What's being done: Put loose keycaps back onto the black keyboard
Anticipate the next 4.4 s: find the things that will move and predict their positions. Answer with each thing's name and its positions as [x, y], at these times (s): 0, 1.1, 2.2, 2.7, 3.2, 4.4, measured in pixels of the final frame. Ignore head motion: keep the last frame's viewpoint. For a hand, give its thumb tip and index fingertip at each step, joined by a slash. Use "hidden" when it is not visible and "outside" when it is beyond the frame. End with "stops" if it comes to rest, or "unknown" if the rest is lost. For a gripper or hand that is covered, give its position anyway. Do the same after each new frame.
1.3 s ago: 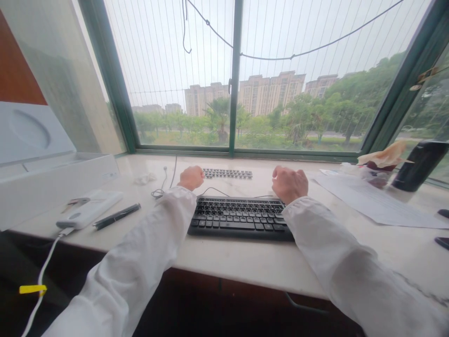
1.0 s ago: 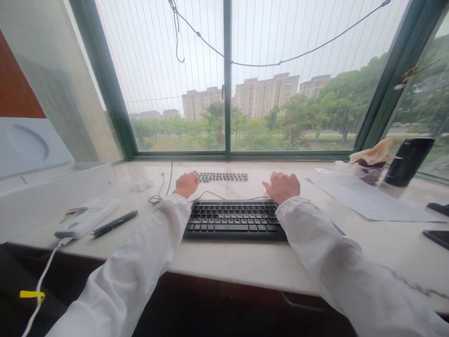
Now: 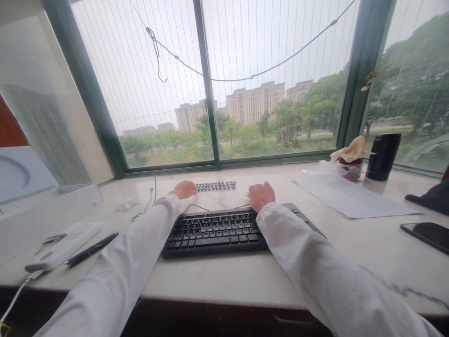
small white wipe: [248, 194] [231, 190] [201, 203] [205, 205] [204, 206] [211, 206]
left hand: [196, 192]/[195, 190] [222, 200]/[220, 196] stops
right hand: [252, 195]/[251, 197] [235, 188]/[239, 192] [218, 198]/[222, 195] [219, 195]/[220, 194] [217, 196]/[217, 199] [219, 192]/[217, 198]

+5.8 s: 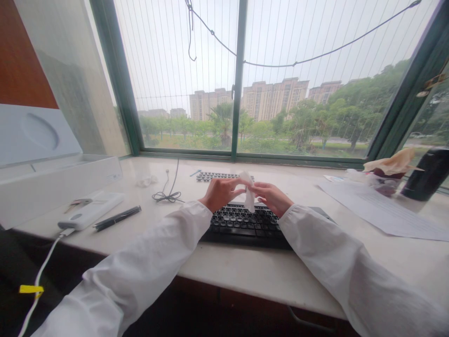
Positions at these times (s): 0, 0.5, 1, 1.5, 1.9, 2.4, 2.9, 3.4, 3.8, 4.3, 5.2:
black keycap: [246, 187] [247, 187] [248, 189] [249, 190] [247, 190] [241, 191] [235, 193] [229, 194] [227, 204] [230, 204] [233, 194]
small white wipe: [249, 192] [253, 191] [256, 195] [257, 194] [254, 192] [250, 193] [252, 191] [265, 197] hidden hidden hidden
left hand: [247, 191]/[247, 185] [248, 190]/[247, 184] [249, 191]/[248, 184] [251, 194]/[249, 187] [250, 192]/[242, 189] [246, 189]/[241, 188] [249, 187]/[242, 185] [229, 196]/[227, 195] [227, 204]/[226, 204] [230, 202]/[228, 203] [232, 193]/[231, 196]
right hand: [247, 185]/[246, 190] [249, 180]/[243, 186] [247, 182]/[242, 191] [245, 185]/[244, 195] [249, 180]/[244, 188] [244, 186]/[242, 191] [248, 182]/[243, 189] [263, 190]/[266, 191] [231, 206]/[229, 202] [232, 205]/[231, 201] [234, 198]/[236, 194]

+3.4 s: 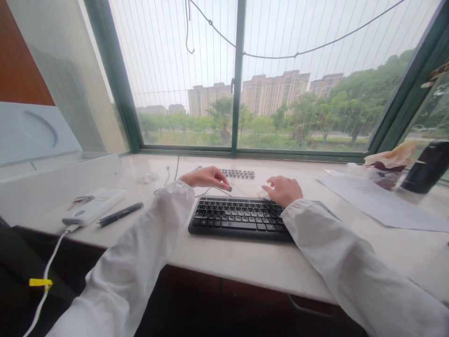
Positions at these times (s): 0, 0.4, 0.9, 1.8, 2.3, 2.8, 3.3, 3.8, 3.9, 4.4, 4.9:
black keycap: [229, 189] [228, 199] [231, 199] [234, 189] [237, 191] [233, 194] [232, 195] [230, 200] [229, 202] [228, 204] [224, 208]
left hand: [230, 190]/[228, 190] [228, 199]/[227, 199] [231, 197]/[229, 198] [233, 188]/[232, 191] [237, 188]/[234, 192] [233, 193]/[228, 196] [232, 193]/[228, 194] [230, 199]/[225, 200] [228, 200]/[223, 201] [228, 203]/[227, 202] [224, 208]/[221, 207]
right hand: [263, 185]/[267, 185] [232, 201]/[230, 197] [233, 200]/[232, 196] [235, 193]/[237, 189] [234, 193]/[239, 189] [232, 196]/[233, 192] [232, 199]/[233, 194] [231, 204]/[231, 198] [231, 206]/[231, 200] [229, 208]/[231, 202] [228, 206]/[229, 207]

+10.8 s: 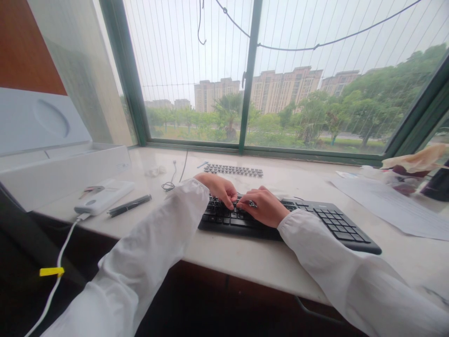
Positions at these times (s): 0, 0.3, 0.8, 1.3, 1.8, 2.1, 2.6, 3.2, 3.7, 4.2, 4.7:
left hand: [233, 212]/[229, 203] [234, 212]/[226, 198] [231, 211]/[225, 195] [230, 211]/[227, 197] [229, 212]/[226, 199] [229, 212]/[226, 198] [231, 202]/[221, 185] [209, 177]/[208, 175] [213, 176]/[211, 173] [217, 172]/[218, 170] [222, 170]/[222, 168]
right hand: [238, 205]/[239, 208] [238, 205]/[239, 208] [237, 205]/[239, 208] [238, 205]/[240, 209] [238, 205]/[239, 208] [237, 205]/[239, 208] [242, 198]/[245, 201] [281, 181]/[285, 185] [271, 192]/[274, 193] [270, 186]/[271, 189] [269, 185]/[270, 189]

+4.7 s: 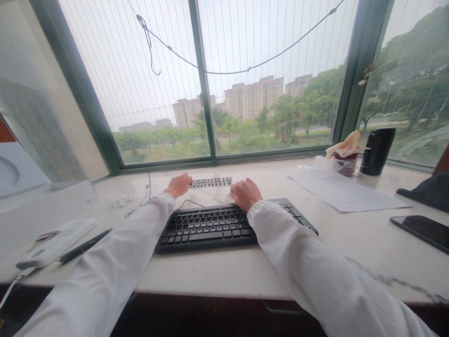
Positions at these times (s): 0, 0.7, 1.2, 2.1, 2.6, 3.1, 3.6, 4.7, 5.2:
small white wipe: [229, 196] [206, 185] [202, 191] [210, 198] [211, 197] [208, 194] [208, 197] [211, 196] [214, 194]
left hand: [191, 186]/[192, 184] [213, 197]/[213, 192] [214, 198]/[213, 195] [212, 192]/[214, 188] [211, 188]/[212, 186] [212, 189]/[211, 184] [211, 194]/[213, 187] stops
right hand: [230, 192]/[233, 196] [216, 196]/[209, 193] [217, 197]/[212, 197] [212, 189]/[211, 195] [213, 187]/[210, 191] [213, 186]/[211, 191] [211, 188]/[211, 197] [212, 188]/[213, 198] [215, 185]/[220, 198]

